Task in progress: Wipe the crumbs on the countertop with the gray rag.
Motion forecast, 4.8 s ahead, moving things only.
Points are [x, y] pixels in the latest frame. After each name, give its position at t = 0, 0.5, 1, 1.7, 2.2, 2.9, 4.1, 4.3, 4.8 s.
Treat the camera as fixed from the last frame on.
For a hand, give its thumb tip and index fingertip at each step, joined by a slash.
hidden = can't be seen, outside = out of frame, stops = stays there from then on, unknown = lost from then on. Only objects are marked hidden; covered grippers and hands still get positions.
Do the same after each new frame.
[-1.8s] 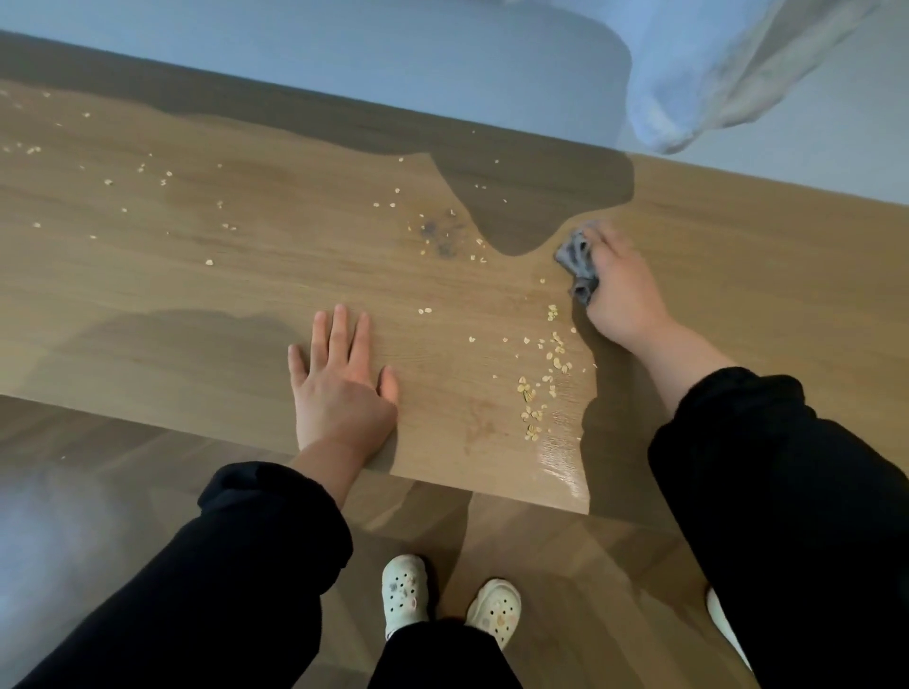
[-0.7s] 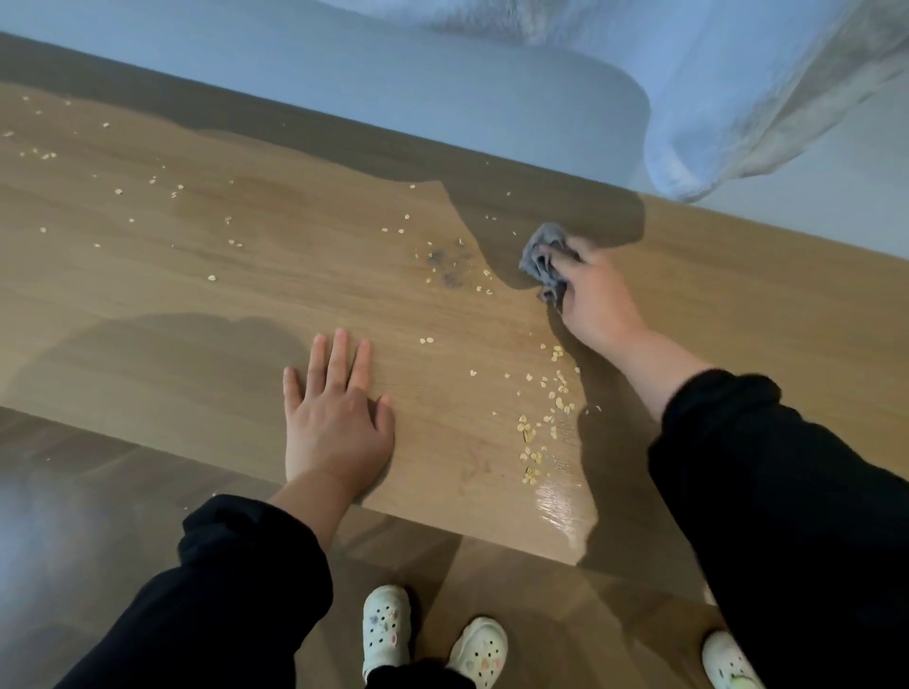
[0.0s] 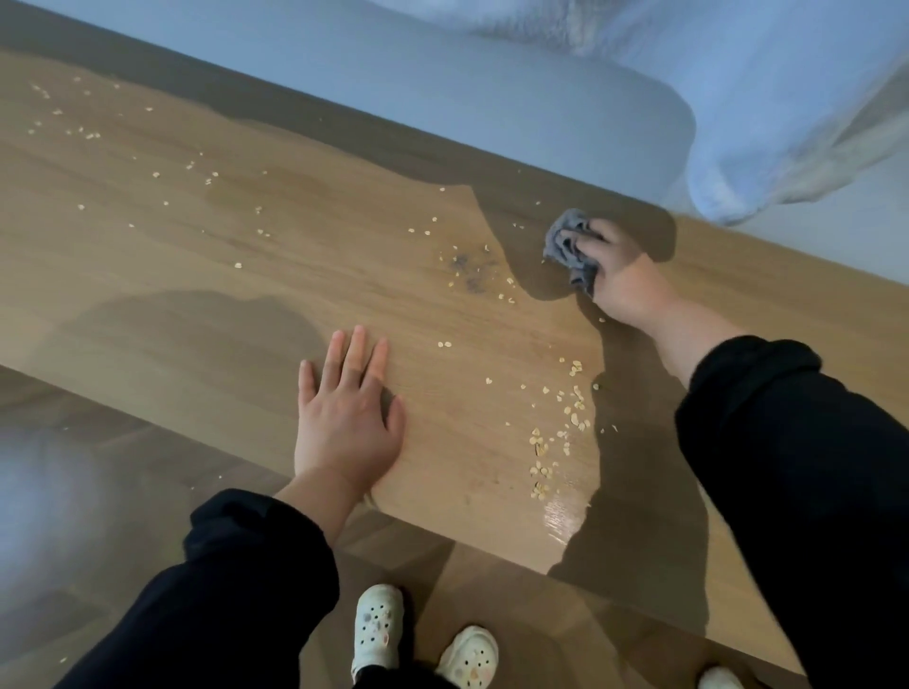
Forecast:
gray rag: [571, 247] [603, 311] [632, 342] [658, 348] [671, 382] [642, 457] [575, 448] [497, 405] [520, 475]
pile of oat crumbs: [558, 426] [558, 426] [558, 426] [558, 426] [558, 426] [558, 426] [558, 426] [505, 383] [484, 395]
left hand: [394, 392]/[378, 334] [395, 390]/[379, 332] [395, 390]/[379, 336] [391, 391]/[377, 333] [390, 393]/[376, 336] [392, 388]/[377, 330] [319, 359]/[327, 305] stops
right hand: [592, 273]/[572, 239] [628, 331]/[603, 286] [626, 362]/[644, 344] [676, 343]/[669, 314] [687, 375]/[683, 343] [636, 472]/[678, 448] [576, 466]/[618, 439] [488, 421]/[546, 390] [507, 500]/[556, 456]

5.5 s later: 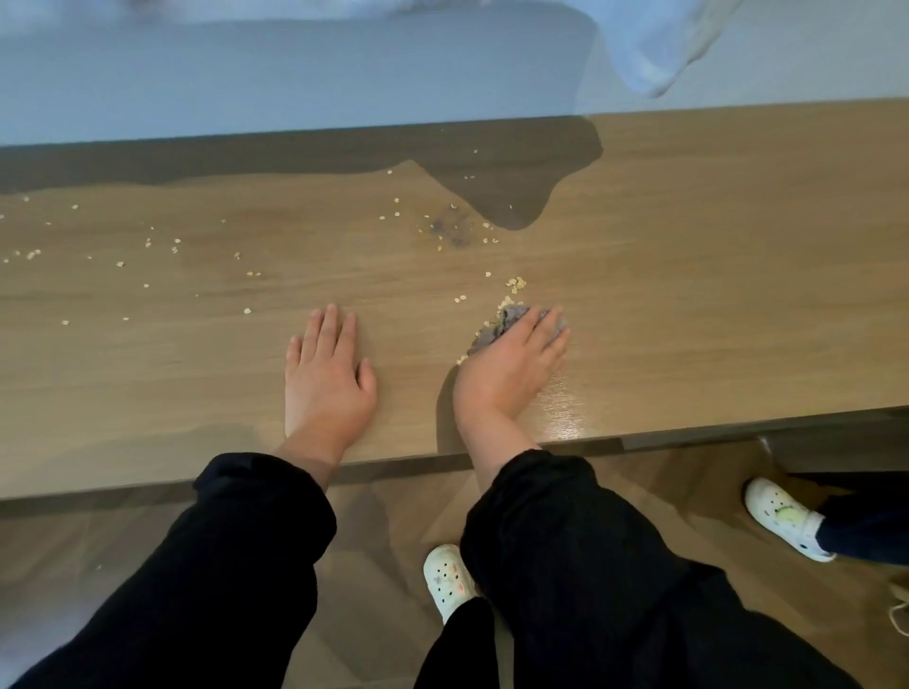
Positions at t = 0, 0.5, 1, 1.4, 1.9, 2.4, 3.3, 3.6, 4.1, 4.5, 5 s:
gray rag: [507, 321] [538, 283] [513, 297] [537, 252] [541, 176] [561, 162] [467, 151] [475, 176] [446, 150] [458, 138] [399, 189]
left hand: [361, 354]/[344, 308] [363, 358]/[346, 312] [359, 355]/[345, 315] [372, 300]/[349, 269] [373, 300]/[347, 265] [377, 301]/[349, 265] [379, 303]/[351, 271] [380, 300]/[352, 272] [382, 301]/[353, 272] [380, 306]/[354, 278] [379, 315]/[354, 281]
right hand: [501, 352]/[549, 305] [539, 294]/[574, 252] [517, 306]/[526, 256] [540, 266]/[553, 239] [536, 190]/[554, 157] [557, 177]/[576, 147] [473, 159]/[468, 131] [493, 177]/[468, 150] [466, 152]/[440, 126] [473, 137]/[438, 118] [429, 173]/[372, 184]

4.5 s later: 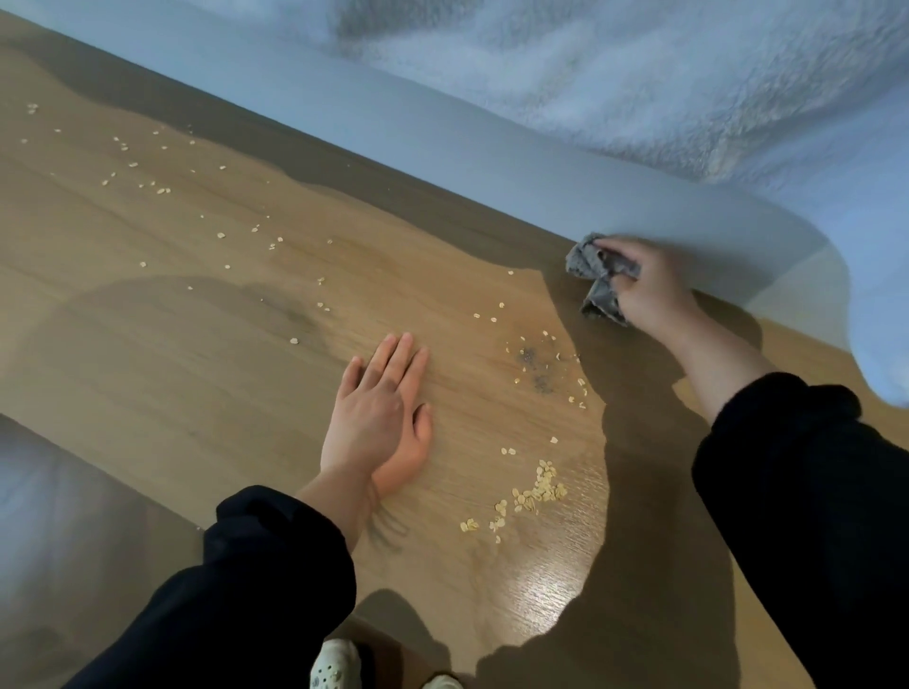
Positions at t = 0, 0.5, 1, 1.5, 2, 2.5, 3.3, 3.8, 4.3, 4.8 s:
gray rag: [599, 273] [510, 294] [588, 288] [537, 345] [517, 368] [528, 382] [603, 354] [636, 306] [626, 308] [634, 327]
left hand: [422, 406]/[415, 357] [418, 408]/[414, 359] [424, 403]/[418, 350] [423, 400]/[417, 345] stops
right hand: [615, 281]/[589, 244] [550, 294]/[486, 275] [594, 293]/[585, 273] [554, 351]/[531, 320] [538, 373]/[505, 340] [559, 388]/[522, 357] [606, 316]/[639, 354] [629, 322]/[658, 309] [625, 312]/[633, 275] [640, 343]/[649, 304]

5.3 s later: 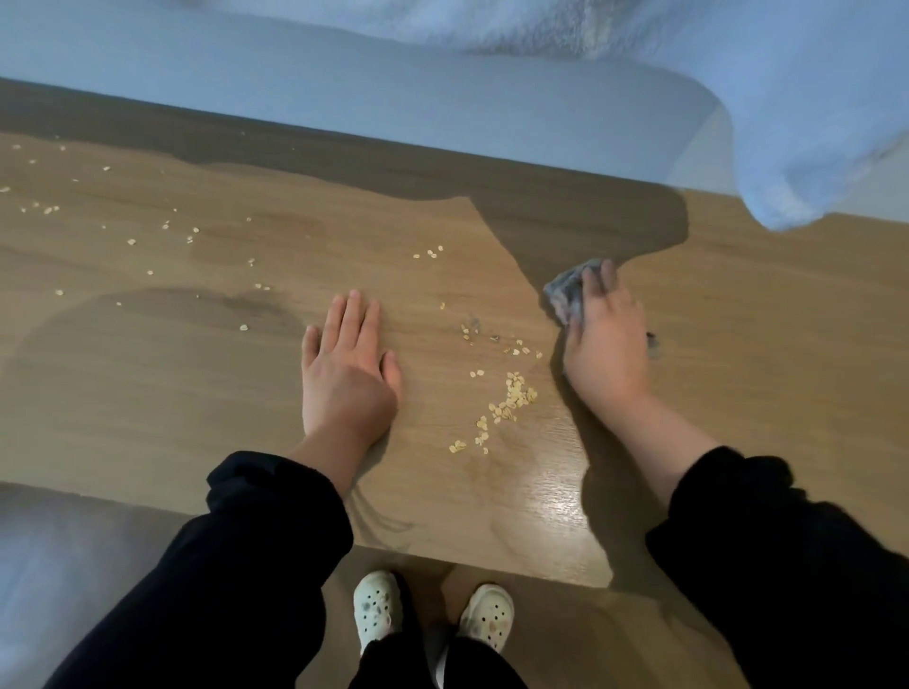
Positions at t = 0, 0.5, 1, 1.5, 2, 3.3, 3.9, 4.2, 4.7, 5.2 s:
gray rag: [574, 291] [633, 361] [601, 381] [486, 304] [498, 303] [567, 464] [492, 445] [540, 472] [425, 399] [467, 349]
pile of oat crumbs: [507, 401] [507, 401] [507, 401] [507, 401] [507, 401] [507, 401] [460, 390] [448, 397] [421, 372] [424, 377]
left hand: [384, 348]/[369, 297] [321, 415]/[329, 357] [311, 424]/[316, 368] [307, 423]/[318, 366] [305, 423]/[318, 368] [308, 417]/[318, 359] [245, 409]/[260, 352] stops
right hand: [578, 316]/[592, 270] [637, 386]/[665, 344] [600, 411]/[646, 365] [510, 320]/[515, 262] [525, 320]/[513, 269] [561, 495]/[609, 447] [474, 474]/[541, 432] [524, 510]/[588, 457] [412, 435]/[477, 393] [452, 385]/[512, 327]

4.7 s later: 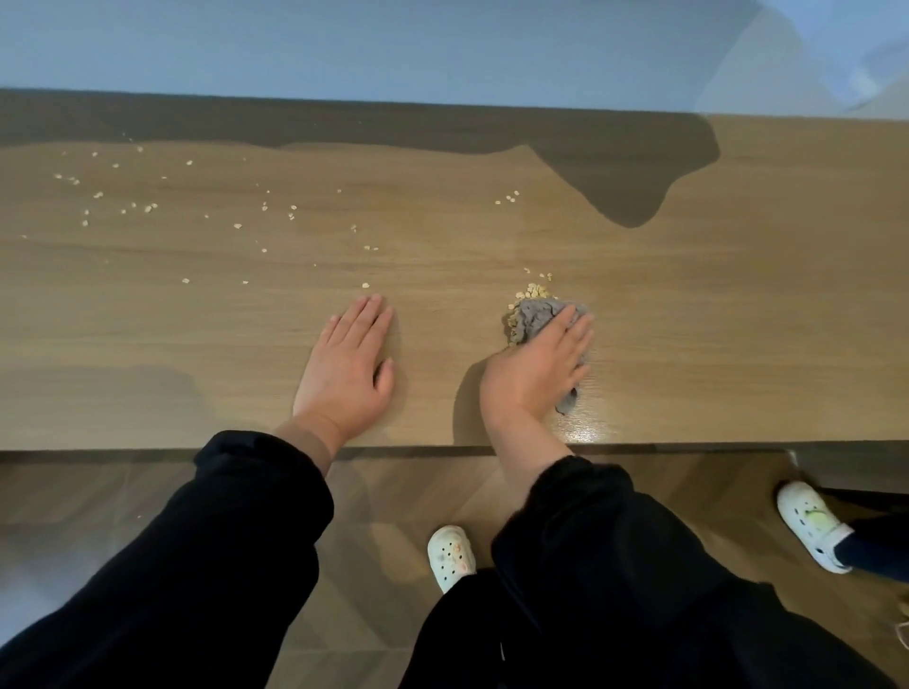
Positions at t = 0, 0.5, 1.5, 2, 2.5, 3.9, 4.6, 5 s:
gray rag: [538, 321] [560, 275] [516, 260] [539, 239] [479, 223] [482, 120] [425, 191] [473, 248]
pile of oat crumbs: [525, 301] [522, 308] [497, 318] stops
right hand: [530, 354]/[586, 305] [550, 310]/[600, 248] [541, 281]/[525, 230] [569, 256]/[560, 204] [506, 232]/[480, 188] [487, 161]/[490, 104] [459, 197]/[411, 167] [509, 249]/[456, 232]

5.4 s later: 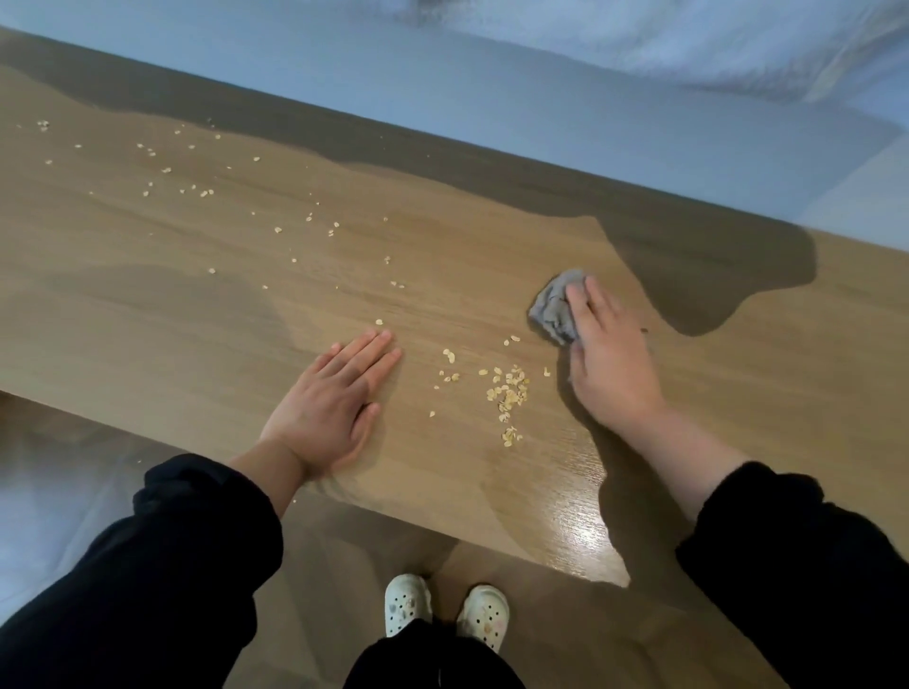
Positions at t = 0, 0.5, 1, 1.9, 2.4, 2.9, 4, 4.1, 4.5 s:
gray rag: [560, 308] [584, 315] [616, 393] [446, 349] [494, 443] [556, 468] [375, 327] [406, 345] [405, 319]
pile of oat crumbs: [507, 392] [507, 392] [507, 392] [401, 368] [386, 371] [386, 371] [350, 328] [360, 323] [359, 324]
left hand: [375, 400]/[393, 348] [375, 401]/[394, 347] [284, 371]/[293, 321] [257, 362]/[256, 307] [257, 364]/[256, 310] [254, 365]/[259, 313] [198, 339]/[218, 293] stops
right hand: [578, 335]/[579, 279] [594, 354]/[599, 288] [624, 438]/[644, 378] [432, 381]/[480, 322] [475, 478]/[528, 425] [527, 494]/[598, 459] [372, 342]/[423, 311] [398, 367]/[456, 329] [387, 344]/[434, 285]

